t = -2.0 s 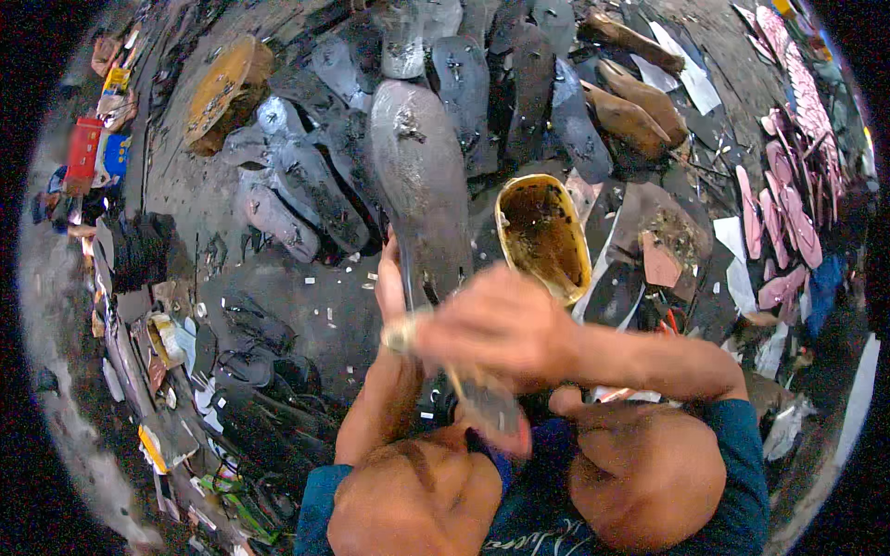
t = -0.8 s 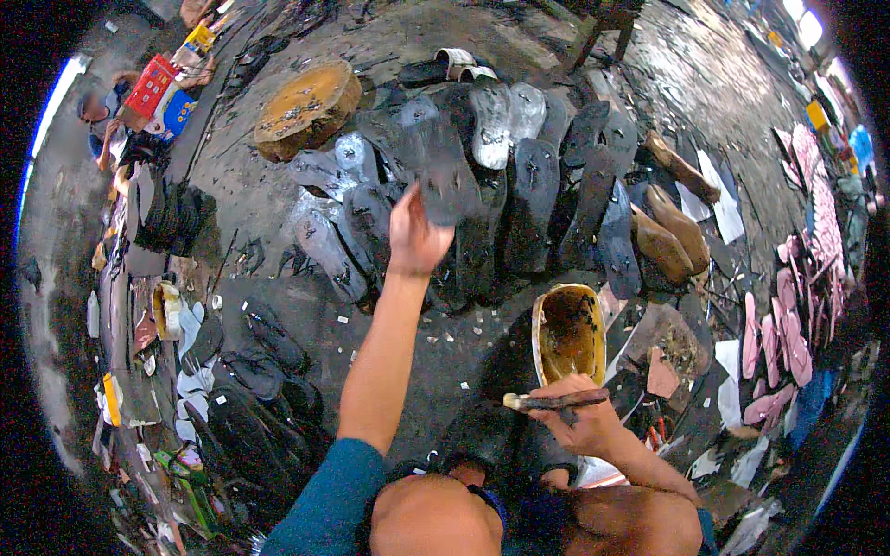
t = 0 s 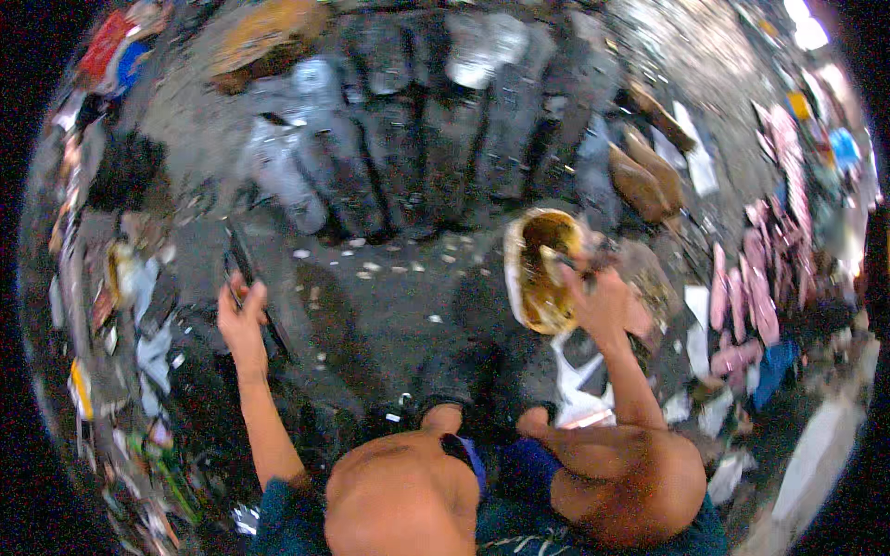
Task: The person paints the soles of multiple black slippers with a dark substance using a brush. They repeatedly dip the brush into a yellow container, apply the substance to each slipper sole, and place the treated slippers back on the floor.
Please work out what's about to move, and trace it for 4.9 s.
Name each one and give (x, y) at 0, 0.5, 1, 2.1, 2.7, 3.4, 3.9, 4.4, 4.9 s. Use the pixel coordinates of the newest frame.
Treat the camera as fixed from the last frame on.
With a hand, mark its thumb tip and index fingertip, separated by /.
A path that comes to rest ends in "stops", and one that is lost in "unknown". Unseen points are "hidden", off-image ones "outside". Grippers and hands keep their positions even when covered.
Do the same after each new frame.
wooden-handled brush: (581, 264) (585, 342) (481, 337) (472, 375) (595, 351) (563, 258) (490, 304) (483, 303) (488, 335)
black slipper: (253, 285) (405, 329) (452, 301) (381, 295) (379, 294) (439, 203) (408, 216) (459, 218) (476, 237)
left hand: (265, 284)/(248, 272) (426, 326)/(414, 294) (414, 246)/(461, 242) (336, 276)/(363, 256) (346, 320)/(373, 309) (405, 214)/(445, 208) (374, 239)/(422, 226) (399, 245)/(435, 243) (433, 246)/(457, 236)
right hand: (572, 269)/(579, 256) (580, 349)/(586, 344) (485, 299)/(486, 277) (478, 375)/(467, 355) (577, 367)/(577, 344) (520, 283)/(524, 253) (490, 304)/(477, 279) (478, 340)/(457, 305) (489, 311)/(471, 288)

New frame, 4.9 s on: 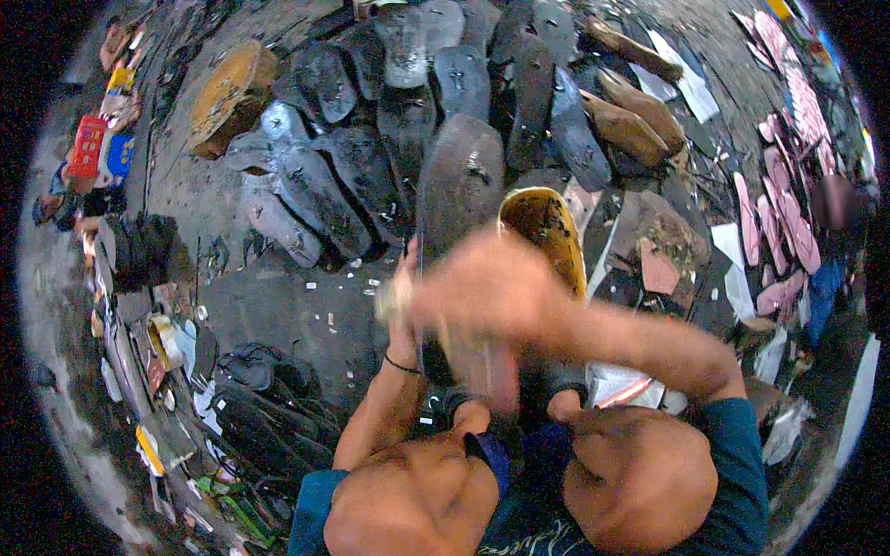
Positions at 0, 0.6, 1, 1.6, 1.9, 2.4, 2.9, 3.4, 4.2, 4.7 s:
wooden-handled brush: (452, 334) (554, 302) (625, 314) (655, 286) (571, 227) (616, 319) (458, 238) (462, 349) (523, 255) (611, 330)
black slipper: (456, 229) (292, 284) (258, 251) stops
black slipper: hidden hidden hidden (239, 433) (269, 433) (426, 322) (455, 304) (417, 301) (369, 350) (372, 337)
left hand: (419, 248)/(444, 232) (286, 299)/(292, 284) (439, 259)/(433, 244) (284, 411)/(258, 411) (304, 436)/(291, 425) (464, 327)/(430, 293) (406, 251)/(441, 235) (374, 276)/(417, 249) (333, 337)/(358, 314) (356, 369)/(386, 353)
right hand: (452, 308)/(421, 291) (530, 327)/(528, 315) (631, 292)/(616, 290) (655, 272)/(637, 255) (571, 234)/(584, 218) (612, 312)/(620, 299) (462, 270)/(442, 247) (460, 317)/(451, 300) (498, 302)/(499, 286) (605, 344)/(610, 328)

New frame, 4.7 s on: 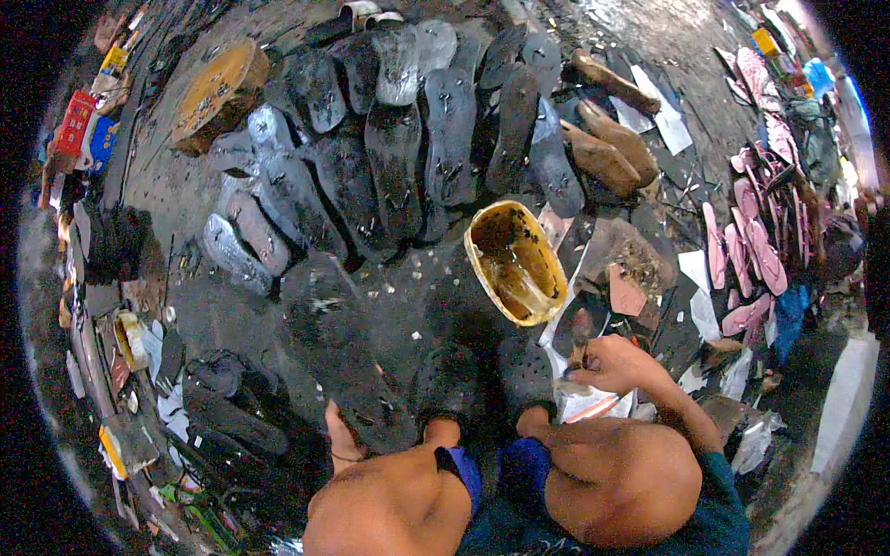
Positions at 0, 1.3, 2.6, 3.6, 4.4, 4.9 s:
wooden-handled brush: (578, 347) (427, 328) (515, 248) (390, 330) (494, 192) (525, 252)
black slipper: (343, 350) (421, 251) (450, 36) stops
black slipper: (324, 365) (324, 365) (333, 356) (384, 344) (405, 332) (376, 363)
left hand: (327, 382)/(357, 367) (363, 261)/(398, 246) (369, 380)/(320, 366) (345, 297)/(374, 281) (349, 290)/(396, 263) (334, 351)/(364, 336)
right hand: (573, 360)/(578, 345) (426, 349)/(387, 330) (511, 247)/(517, 234) (408, 327)/(382, 299) (463, 208)/(463, 192) (488, 284)/(485, 268)

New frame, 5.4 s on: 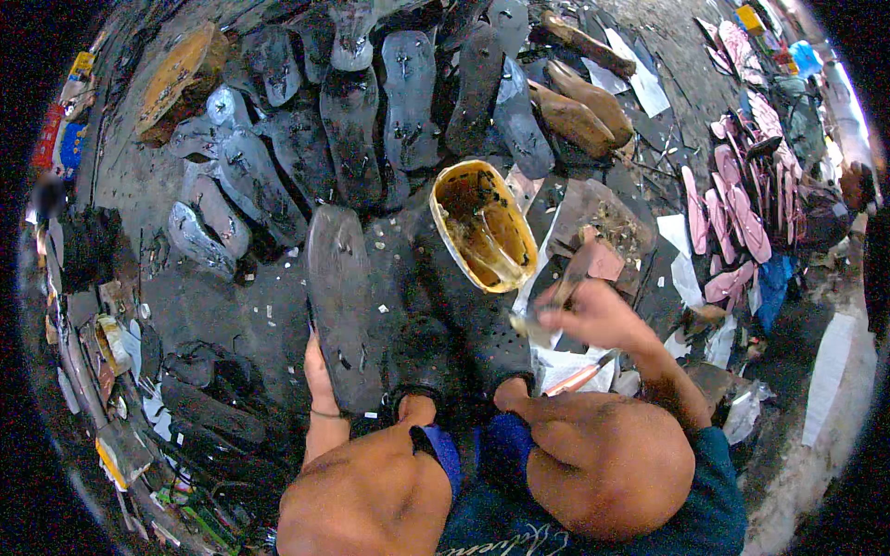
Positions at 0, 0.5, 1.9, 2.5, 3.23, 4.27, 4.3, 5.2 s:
wooden-handled brush: (559, 292) (398, 308) (383, 263) (505, 263) (525, 243) (549, 323) (552, 310) (435, 188)
black slipper: (343, 306) (337, 213) (340, 221) (299, 287) (174, 168) stops
left hand: (319, 325)/(347, 309) (299, 245)/(344, 222) (297, 261)/(324, 237) (272, 327)/(275, 305) (241, 354)/(192, 357) (403, 318)/(380, 286) (405, 313)/(381, 277) (313, 258)/(358, 232)
right hand: (547, 319)/(544, 296) (390, 300)/(361, 279) (382, 263)/(363, 254) (478, 284)/(480, 272) (502, 252)/(503, 239) (541, 318)/(552, 303) (544, 311)/(551, 297) (415, 228)/(410, 211)

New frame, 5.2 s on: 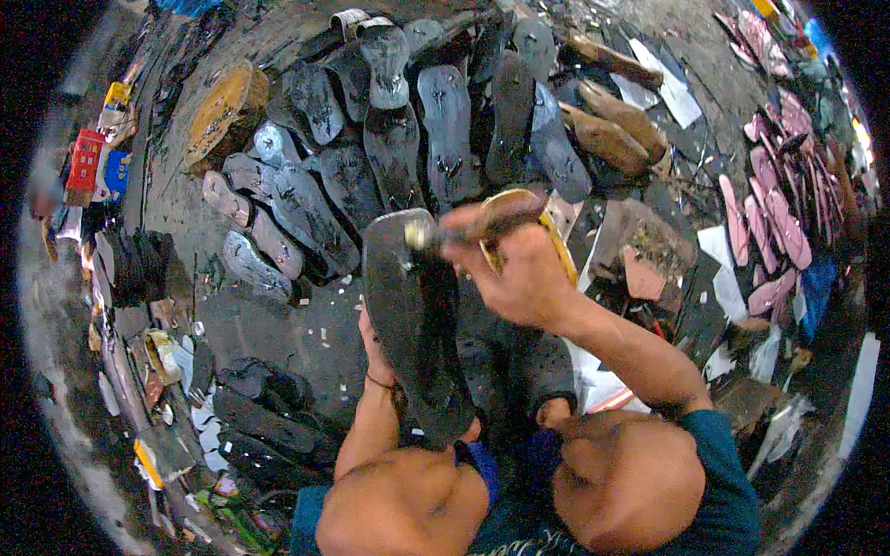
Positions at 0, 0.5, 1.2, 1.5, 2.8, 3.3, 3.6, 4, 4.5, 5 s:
wooden-handled brush: (476, 225) (478, 169) (568, 232) (575, 269) (414, 323) (448, 314) (451, 340) (471, 360) (528, 298) (546, 225)
black slipper: (416, 327) (404, 323) (412, 346) (394, 286) (417, 254) (390, 255) (374, 257) (372, 317) (307, 273) (291, 233)
left hand: (368, 287)/(409, 262) (354, 289)/(397, 257) (376, 376)/(404, 361) (363, 299)/(395, 286) (380, 278)/(398, 257) (361, 274)/(387, 248) (357, 280)/(376, 255) (346, 331)/(361, 313) (303, 308)/(307, 288) (299, 435)/(260, 429)
right hand: (459, 262)/(455, 246) (455, 214)/(454, 191) (544, 245)/(551, 229) (533, 312)/(532, 289) (421, 337)/(381, 315) (437, 323)/(421, 304) (434, 343)/(420, 327) (463, 392)/(447, 370) (508, 318)/(509, 306) (535, 239)/(545, 220)

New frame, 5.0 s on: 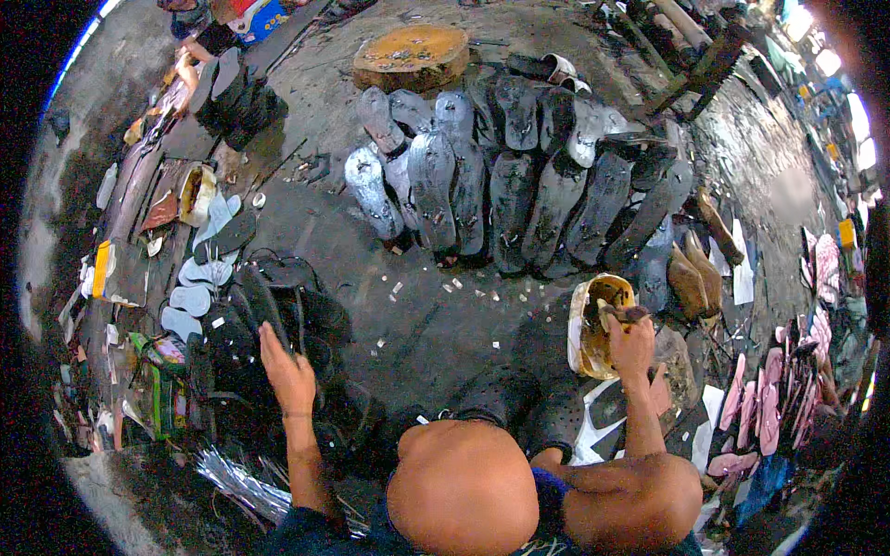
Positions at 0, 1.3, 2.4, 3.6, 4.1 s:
wooden-handled brush: (623, 314) (662, 322) (605, 248) (638, 373) (530, 414)
black slipper: (264, 313) (507, 338) (511, 343) (469, 303) (502, 233)
left hand: (299, 356)/(266, 325) (507, 359)/(513, 327) (496, 285)/(516, 283) (444, 307)/(474, 315) (471, 244)/(508, 245)
right hand: (611, 320)/(622, 311) (644, 323)/(634, 312) (585, 277)/(589, 261) (612, 390)/(612, 382) (527, 388)/(521, 370)

